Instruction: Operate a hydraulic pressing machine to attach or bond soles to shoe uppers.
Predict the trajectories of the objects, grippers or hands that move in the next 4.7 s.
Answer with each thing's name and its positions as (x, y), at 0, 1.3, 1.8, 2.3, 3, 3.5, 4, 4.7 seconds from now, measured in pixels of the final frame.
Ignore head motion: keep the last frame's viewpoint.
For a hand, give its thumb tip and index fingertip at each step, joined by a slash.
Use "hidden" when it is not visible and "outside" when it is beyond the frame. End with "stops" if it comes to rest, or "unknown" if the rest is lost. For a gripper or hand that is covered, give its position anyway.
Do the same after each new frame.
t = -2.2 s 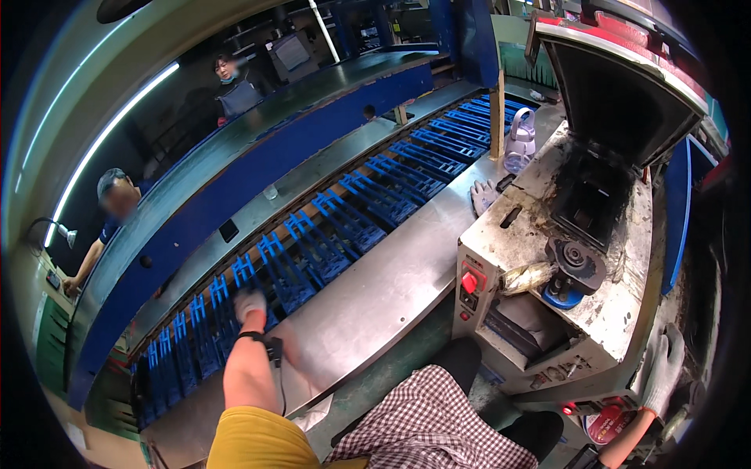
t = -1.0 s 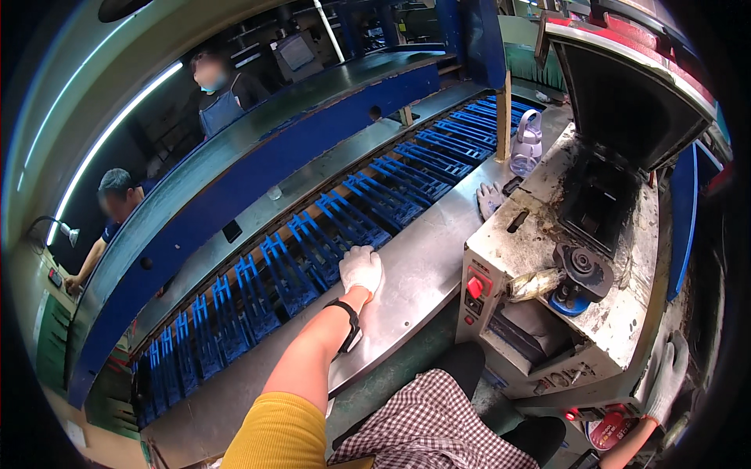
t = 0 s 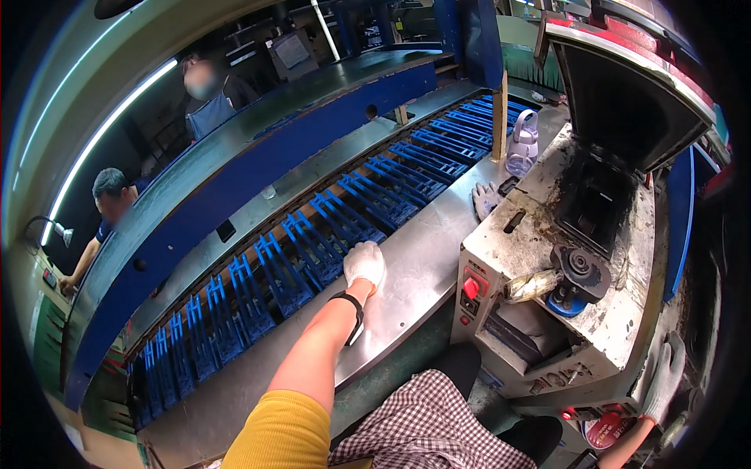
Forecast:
left hand: (375, 248)/(373, 251) (255, 288)/(243, 288) (234, 313)/(224, 316) (371, 250)/(367, 252) (375, 244)/(372, 250) (375, 245)/(373, 249) (384, 246)/(383, 248) (384, 239)/(382, 245)

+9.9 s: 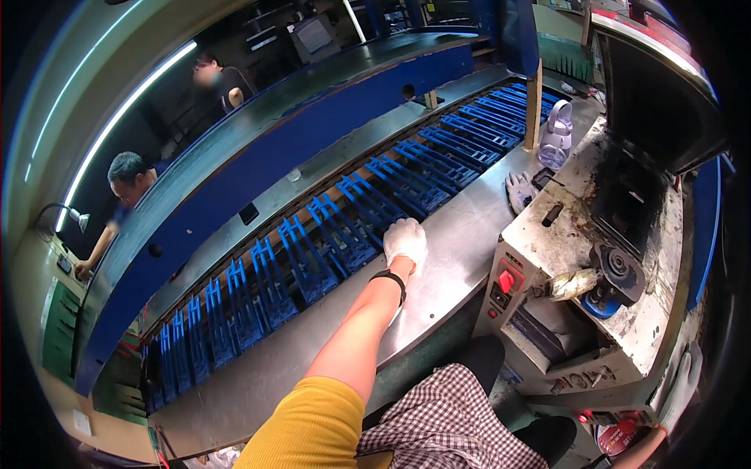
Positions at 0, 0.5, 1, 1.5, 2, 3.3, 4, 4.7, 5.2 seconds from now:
left hand: (416, 227)/(413, 230) (416, 226)/(413, 230) (419, 227)/(417, 231) (415, 230)/(413, 233) (419, 225)/(416, 229) (382, 206)/(383, 197) (397, 214)/(395, 205) (397, 213)/(393, 208) (396, 222)/(394, 215)

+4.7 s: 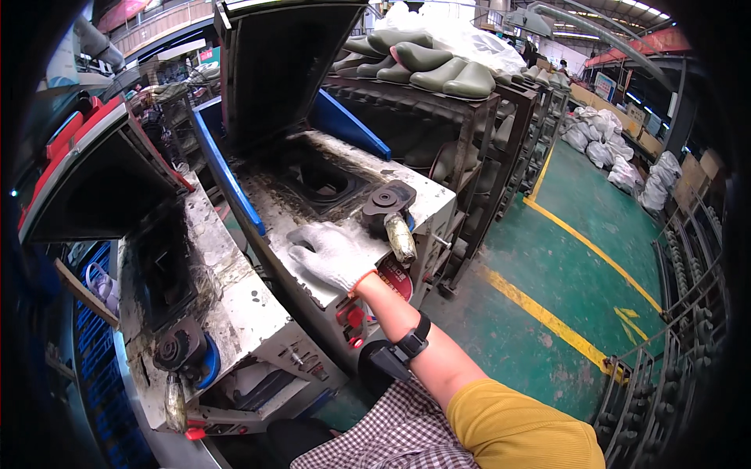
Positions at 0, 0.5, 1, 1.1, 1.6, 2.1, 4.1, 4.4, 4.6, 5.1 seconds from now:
right hand: (296, 248)/(296, 239) (297, 248)/(297, 238) (319, 237)/(312, 228) (317, 236)/(311, 226) stops

